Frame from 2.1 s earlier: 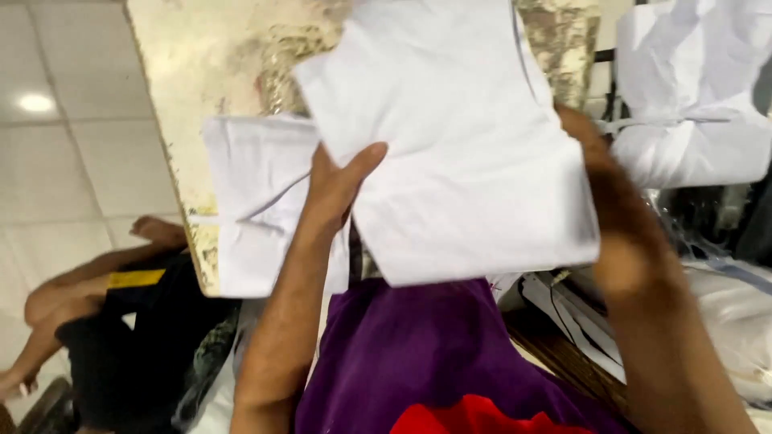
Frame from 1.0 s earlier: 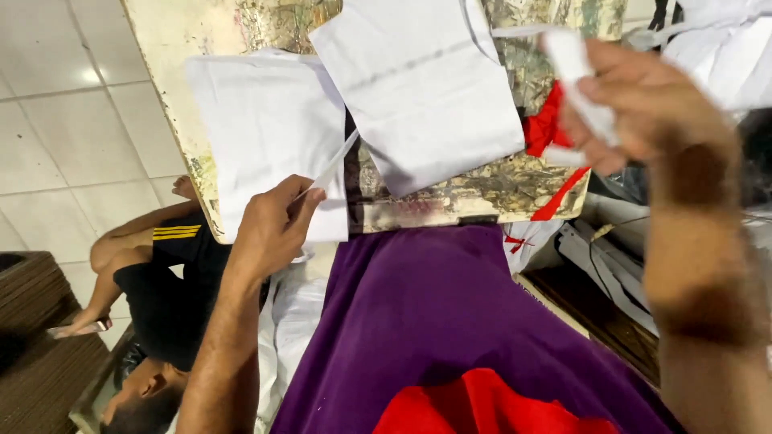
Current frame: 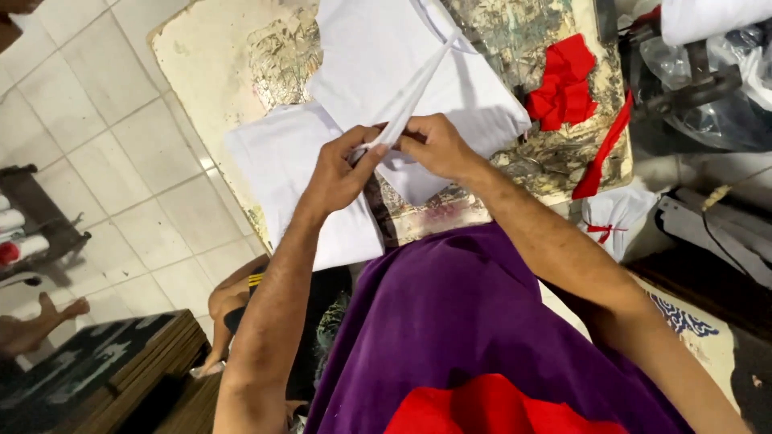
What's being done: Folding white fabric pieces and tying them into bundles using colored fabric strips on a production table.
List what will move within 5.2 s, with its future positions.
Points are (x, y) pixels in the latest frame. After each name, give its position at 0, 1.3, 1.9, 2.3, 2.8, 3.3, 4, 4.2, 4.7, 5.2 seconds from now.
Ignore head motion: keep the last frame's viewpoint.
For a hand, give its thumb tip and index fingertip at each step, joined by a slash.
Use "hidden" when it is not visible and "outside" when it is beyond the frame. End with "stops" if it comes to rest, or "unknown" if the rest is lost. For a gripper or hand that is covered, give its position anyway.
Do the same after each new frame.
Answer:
folded white shirt panel stack: (416, 84) (407, 104) (389, 81) (410, 82) (454, 86) outside stops
white fabric tie strip: (410, 96) (382, 79) (398, 110) (402, 118) (469, 124) hidden hidden hidden hidden hidden
red fabric strip with writing: (606, 147) (606, 147) (606, 147) (606, 147) (606, 147) (606, 147) (606, 147) (606, 147) (606, 147) (609, 214)
left hand: (387, 148)/(388, 147) (367, 99)/(369, 78) (406, 112)/(405, 115) (387, 165)/(369, 173) (423, 215)/(403, 189) (441, 287)/(438, 272) (454, 320)/(453, 314) (468, 298)/(463, 294) (529, 234)/(504, 217) (552, 243)/(557, 253)
right hand: (387, 142)/(382, 142) outside (412, 110)/(412, 110) (422, 77)/(454, 33) (504, 111)/(511, 44) outside (553, 277)/(553, 275) (541, 296)/(539, 294) (546, 295)/(542, 291) (547, 294)/(544, 293)

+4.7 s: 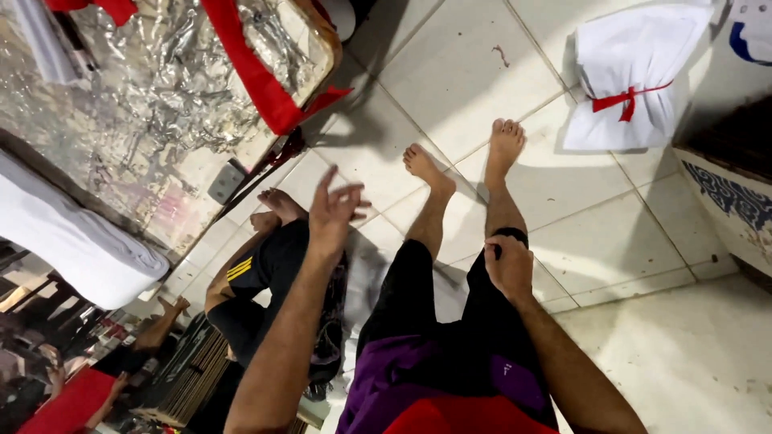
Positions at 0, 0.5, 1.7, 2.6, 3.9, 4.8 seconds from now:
small white fabric stack: (72, 235) (72, 235) (72, 235) (45, 238) outside outside
red fabric strip with writing: (251, 70) (237, 172) outside outside outside outside
left hand: (356, 190)/(334, 168) (251, 242)/(280, 253) outside (64, 301)/(91, 284) (36, 287)/(15, 267) outside
right hand: (488, 248)/(487, 242) (486, 249)/(487, 245) outside outside outside outside

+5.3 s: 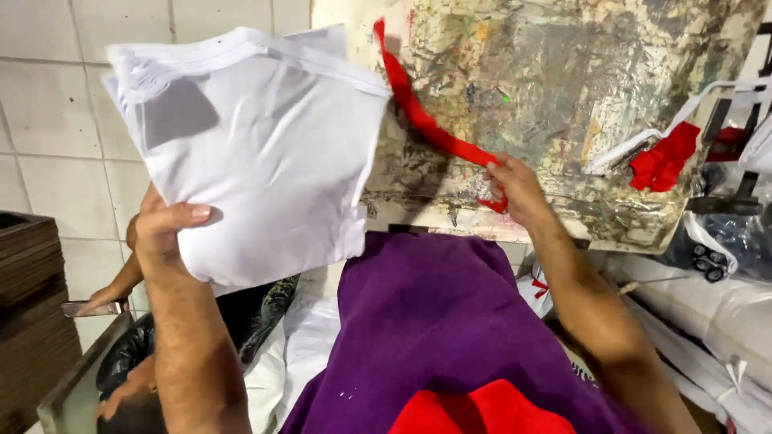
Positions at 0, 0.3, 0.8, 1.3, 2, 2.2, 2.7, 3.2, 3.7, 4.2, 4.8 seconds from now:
small white fabric stack: (259, 157) (446, 130) (477, 163) (477, 163) (477, 163) (477, 163) (472, 187) (452, 168) stops
red fabric strip with writing: (428, 124) (495, 196) (509, 205) (500, 205) (448, 184) (458, 187) (478, 183) (448, 181) (448, 167) (447, 175) (446, 174)
left hand: (204, 217)/(209, 146) (400, 121)/(394, 94) (406, 105)/(409, 103) (406, 155)/(416, 149) (445, 193)/(447, 184) (452, 184)/(454, 179) (464, 201)/(471, 197) (442, 202)/(444, 195) (435, 180)/(434, 185) (443, 186)/(447, 188) (386, 171)/(360, 158)
right hand: (489, 166)/(485, 157) (495, 183)/(496, 178) (520, 224)/(514, 218) (521, 239)/(515, 244) (448, 171)/(444, 170) (458, 157)/(453, 143) (515, 172)/(498, 172) (473, 202)/(452, 184) (449, 188)/(450, 183) (453, 184)/(455, 181) (485, 195)/(491, 187)

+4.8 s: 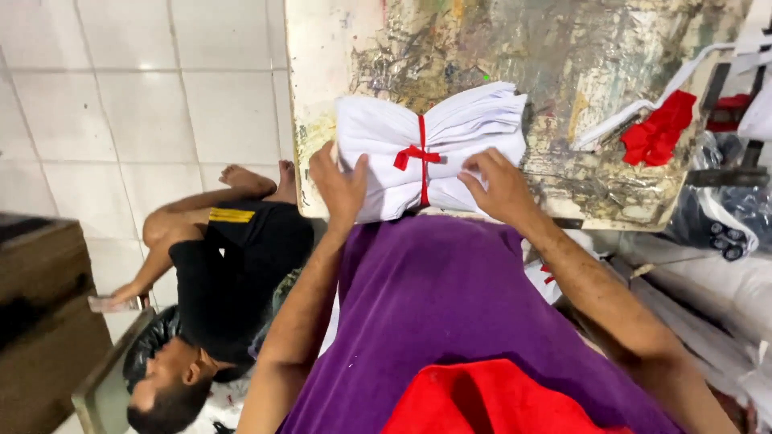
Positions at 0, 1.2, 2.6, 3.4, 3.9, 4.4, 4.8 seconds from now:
small white fabric stack: (428, 151) (655, 376) hidden hidden hidden hidden hidden
red fabric strip with writing: (421, 157) (642, 369) hidden hidden hidden hidden hidden
large translucent plastic bag: (331, 359) (331, 359) (331, 359) (331, 359) (329, 346) (316, 376) (334, 377)
left hand: (362, 157)/(335, 145) (499, 282)/(498, 253) (513, 391)/(499, 382) outside outside outside outside
right hand: (460, 176)/(467, 168) (644, 408)/(663, 392) (636, 248)/(634, 237) outside outside (360, 371)/(357, 365) (346, 381)/(336, 374)

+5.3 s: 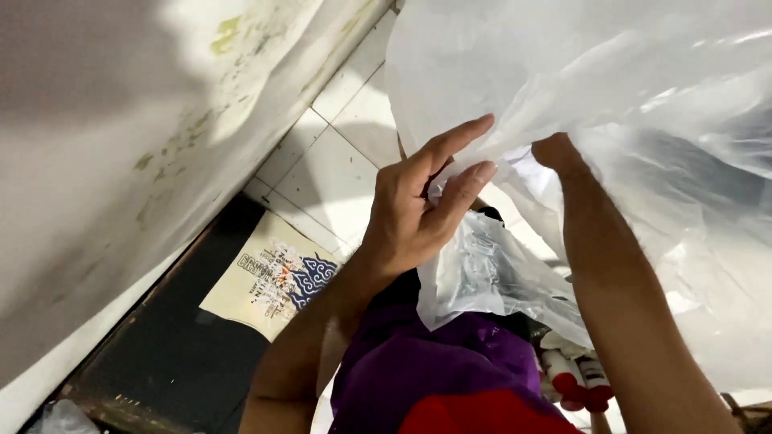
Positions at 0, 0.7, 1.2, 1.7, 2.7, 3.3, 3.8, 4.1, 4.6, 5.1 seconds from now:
large translucent plastic bag: (579, 169) (595, 123) (611, 164) (507, 153) (491, 8) (491, 8) (491, 8) (491, 8) hidden hidden
large tied white fabric bundle: (531, 163) (539, 114) (518, 177) (543, 178) outside outside outside outside outside outside
left hand: (486, 175)/(482, 122) (437, 255)/(352, 208) (436, 248)/(416, 240) (376, 297)/(343, 289) (421, 349)/(442, 317) (504, 414)/(518, 390) outside outside outside outside
right hand: (540, 150)/(540, 151) (537, 143)/(540, 140) (527, 152)/(526, 157) (536, 163)/(541, 161) outside outside outside outside outside outside

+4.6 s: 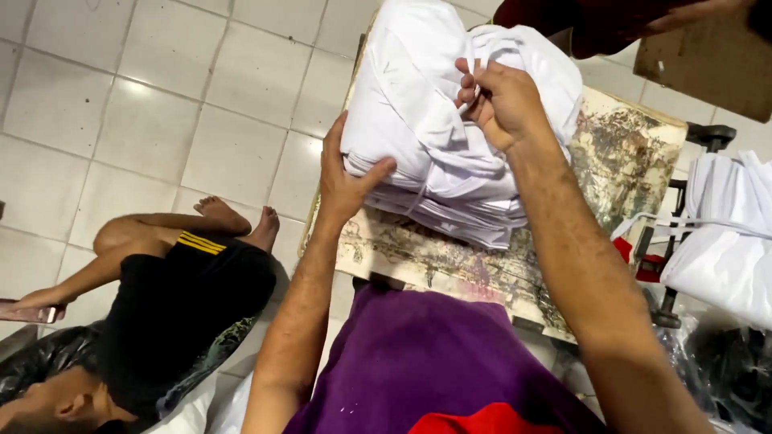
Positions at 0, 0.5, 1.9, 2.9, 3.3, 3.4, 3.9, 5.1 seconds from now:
large tied white fabric bundle: (452, 121) (456, 128) (425, 153) stops
plain red fabric strip: hidden hidden (607, 272) (623, 286) (592, 291) (578, 286) (529, 288) (469, 286)
left hand: (391, 167)/(341, 119) (369, 166)/(336, 124) (485, 290)/(495, 278) (575, 301)/(584, 282) (579, 280)/(586, 266) (557, 274)/(564, 262) (454, 266)/(452, 261) (388, 277)/(386, 265)
right hand: (474, 74)/(461, 70) (638, 103)/(624, 109) (659, 274)/(660, 267) (621, 298)/(633, 292) (610, 305)/(612, 301) (600, 310)/(599, 307) (580, 321)/(571, 307) (560, 313)/(556, 299)

